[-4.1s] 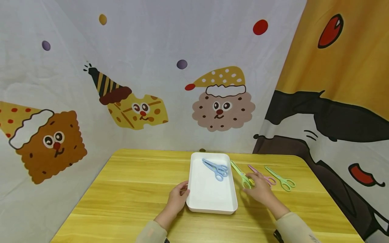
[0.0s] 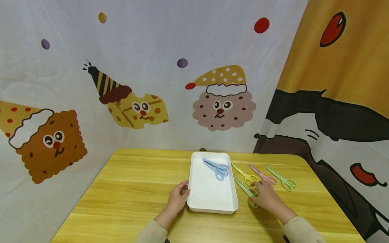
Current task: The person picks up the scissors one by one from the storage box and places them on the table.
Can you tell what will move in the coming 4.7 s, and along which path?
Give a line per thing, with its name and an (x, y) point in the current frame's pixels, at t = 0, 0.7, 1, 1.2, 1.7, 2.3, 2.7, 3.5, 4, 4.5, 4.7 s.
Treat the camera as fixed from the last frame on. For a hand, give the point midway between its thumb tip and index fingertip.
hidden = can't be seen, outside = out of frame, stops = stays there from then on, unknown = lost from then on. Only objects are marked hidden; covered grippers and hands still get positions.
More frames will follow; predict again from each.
right hand: (251, 193) (241, 177) (234, 175) (230, 174) (226, 169) (221, 162) (214, 161) (213, 164) (213, 165) (215, 168) (215, 169)

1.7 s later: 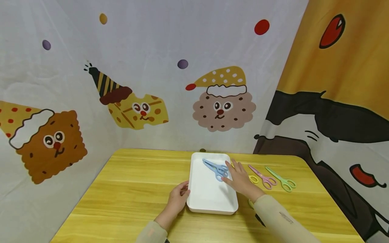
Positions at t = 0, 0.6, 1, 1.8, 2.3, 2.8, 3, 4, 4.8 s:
right hand: (226, 170) (221, 163) (214, 162) (213, 165) (213, 166) (215, 169) (215, 169) (214, 173) (217, 170)

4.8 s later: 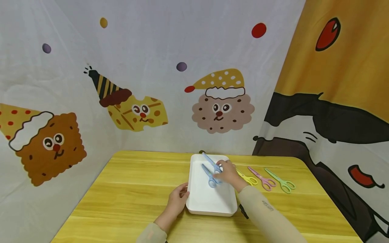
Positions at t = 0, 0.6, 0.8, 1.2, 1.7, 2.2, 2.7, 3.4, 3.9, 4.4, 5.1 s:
blue scissors: (215, 165) (221, 164) (222, 164) (227, 166) (235, 169) (242, 172) (245, 173) (250, 177) (254, 179) (258, 180) (263, 185)
right hand: (216, 171) (223, 171) (225, 171) (229, 173) (237, 175) (243, 179) (246, 179) (253, 184) (256, 187) (260, 188) (266, 190)

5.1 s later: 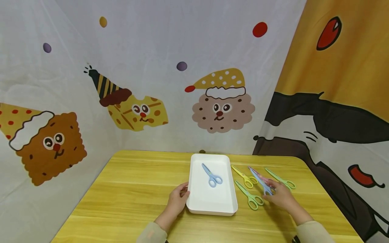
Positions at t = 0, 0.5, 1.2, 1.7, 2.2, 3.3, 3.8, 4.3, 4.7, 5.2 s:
blue scissors: (263, 184) (268, 188) (272, 191) (274, 196) stops
right hand: (267, 190) (271, 196) (274, 201) (277, 205) (279, 208) (276, 198) (273, 190) (265, 184) (257, 180) (245, 175)

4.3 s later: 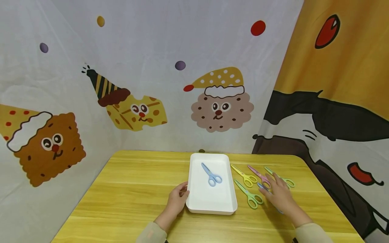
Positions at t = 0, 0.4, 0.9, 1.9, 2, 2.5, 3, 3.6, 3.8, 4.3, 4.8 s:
right hand: (264, 182) (257, 178) (245, 174) (223, 171) (221, 170) (212, 172) (209, 172) (209, 174) (210, 174) (210, 178) (210, 180)

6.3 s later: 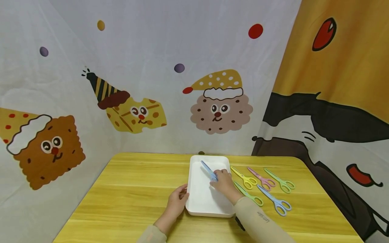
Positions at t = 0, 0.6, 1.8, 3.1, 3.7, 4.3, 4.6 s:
blue scissors: (211, 173) (213, 171) (224, 171) (242, 174) (251, 176) (261, 179) (264, 181)
right hand: (213, 178) (216, 176) (227, 177) (244, 179) (254, 181) (264, 185) (267, 187)

